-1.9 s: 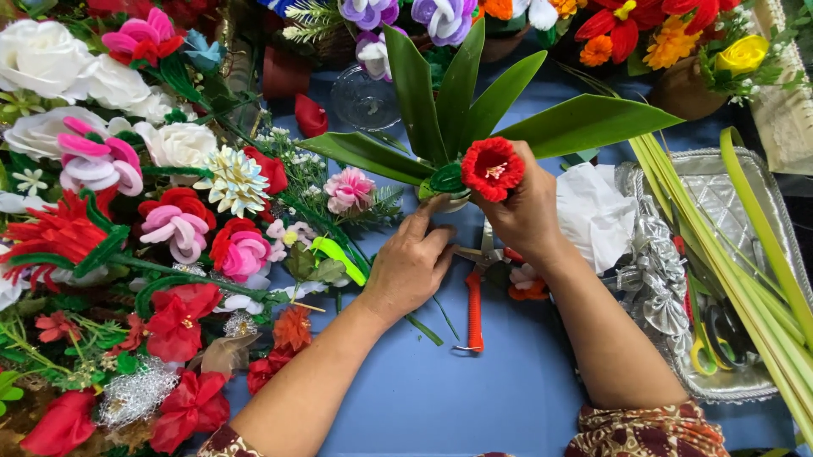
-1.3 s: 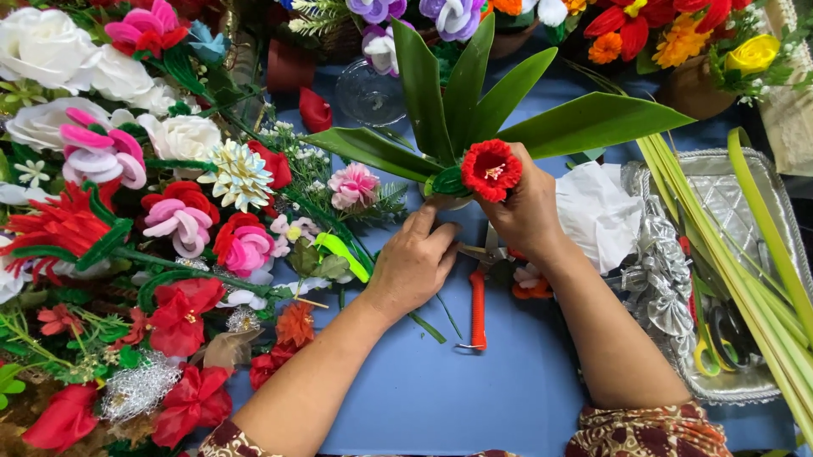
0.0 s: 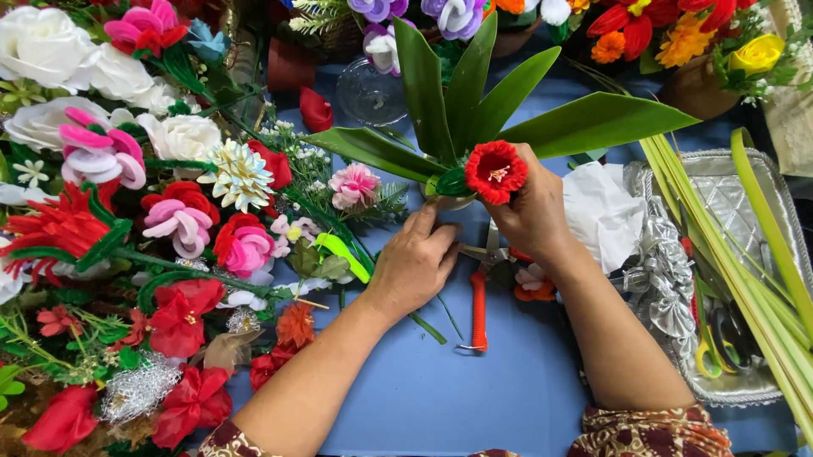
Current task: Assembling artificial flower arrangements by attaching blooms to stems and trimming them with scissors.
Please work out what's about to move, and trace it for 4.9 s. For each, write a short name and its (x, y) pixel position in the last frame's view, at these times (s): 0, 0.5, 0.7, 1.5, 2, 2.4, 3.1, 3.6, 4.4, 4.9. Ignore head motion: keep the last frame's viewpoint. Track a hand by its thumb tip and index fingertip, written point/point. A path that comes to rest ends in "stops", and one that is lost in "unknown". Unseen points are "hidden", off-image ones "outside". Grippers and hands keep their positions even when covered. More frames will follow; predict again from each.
red pipe-cleaner flower: (495, 171) (509, 164) (502, 163) (488, 167) (482, 169) (478, 170) (478, 172) (483, 171) (477, 176) (477, 177)
left hand: (460, 244)/(456, 234) (459, 242)/(458, 233) (461, 242)/(459, 232) (458, 245)/(457, 233) (458, 244)/(457, 232) (460, 245)/(459, 231) (458, 243)/(460, 231) (445, 226)/(437, 183) (447, 227)/(440, 178) (447, 229)/(439, 176)
right hand: (480, 178)/(492, 159) (488, 169)/(503, 156) (482, 169)/(498, 154) (477, 172)/(486, 161) (471, 174)/(483, 168) (464, 177)/(478, 169) (464, 191)/(482, 137) (479, 204)/(492, 123) (467, 216)/(480, 133) (482, 204)/(482, 143)

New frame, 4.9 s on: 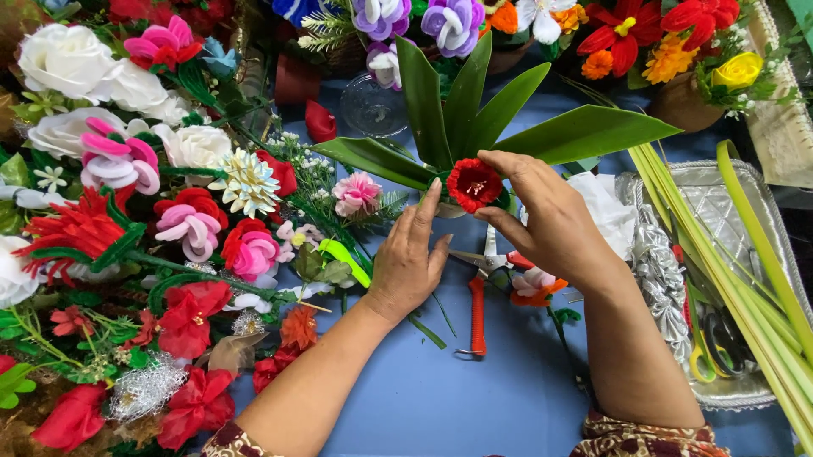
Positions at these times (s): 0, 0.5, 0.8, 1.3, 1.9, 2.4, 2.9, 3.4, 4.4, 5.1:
right hand: (479, 210)/(478, 152) (478, 212)/(478, 147) (480, 212)/(481, 142) (492, 206)/(495, 141) (490, 208)/(487, 148) (501, 207)/(500, 161) (482, 209)/(485, 165) (483, 203)/(483, 179) (465, 192)/(469, 187) (463, 188)/(470, 190)

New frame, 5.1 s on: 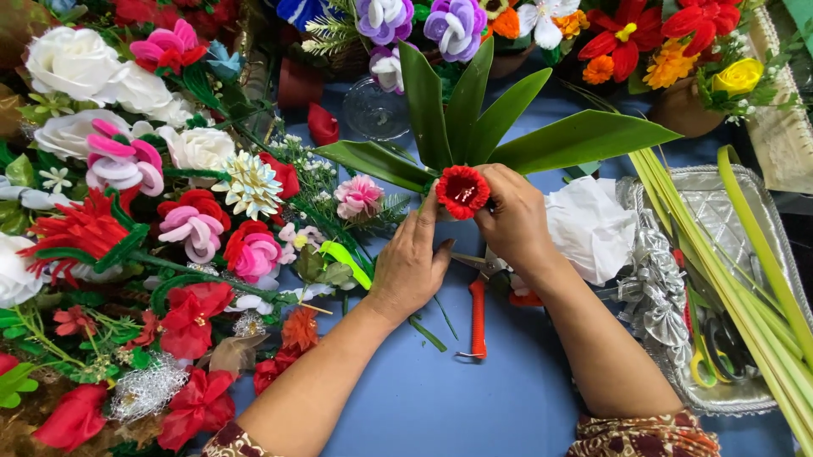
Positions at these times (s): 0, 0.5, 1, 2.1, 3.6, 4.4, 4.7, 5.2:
green pipe-cleaner leaf on a stem: hidden hidden hidden hidden (442, 234) (416, 237) (417, 233) (421, 228)
left hand: (449, 242)/(435, 186) (453, 244)/(436, 190) (449, 243)/(436, 184) (447, 241)/(433, 186) (419, 229)/(401, 198) (428, 228)/(434, 224) (433, 226)/(436, 217) (442, 228)/(437, 210)
right hand: (464, 191)/(471, 194) (459, 187)/(468, 196) (466, 196)/(471, 186) (495, 267)/(497, 258) (495, 255)/(499, 251) (473, 257)/(468, 255) (466, 249)/(469, 253) (467, 249)/(467, 253)

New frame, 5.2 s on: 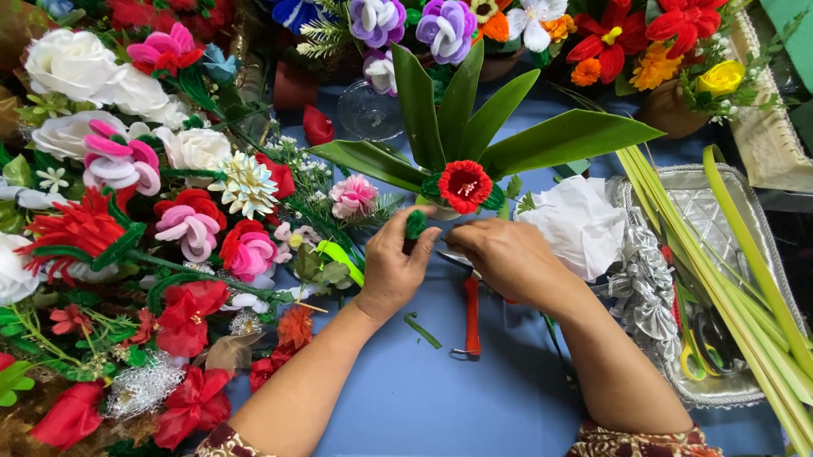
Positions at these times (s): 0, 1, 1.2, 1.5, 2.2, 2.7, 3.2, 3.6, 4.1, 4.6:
red pipe-cleaner flower: (465, 185) (465, 185) (465, 185) (465, 185) (465, 185) (465, 185) (465, 185) (465, 185) (470, 162) (471, 162)
small pot with long green leaves: (443, 159) (443, 159) (443, 159) (443, 159) (443, 159) (443, 159) (443, 159) (443, 159) (447, 140) (447, 143)
green pipe-cleaner leaf on a stem: (415, 226) (440, 206) (441, 207) (447, 212) (452, 207) (489, 242) (434, 258) (444, 234) (455, 213) (499, 197)
left hand: (436, 226)/(430, 208) (434, 228)/(428, 239) (436, 228)/(430, 241) (444, 233)/(433, 244) (451, 247)/(437, 227) (411, 224)/(429, 224) (386, 217)/(411, 214) (424, 222)/(430, 221) (444, 233)/(444, 202) (444, 232)/(444, 220)
right hand: (461, 247)/(461, 251) (438, 249)/(428, 254) (438, 248)/(423, 252) (445, 252)/(428, 254) (446, 248)/(437, 247) (438, 239)/(419, 235) (457, 255)/(456, 254) (494, 238)/(493, 237) (485, 217)/(481, 215) (553, 182)/(550, 182)

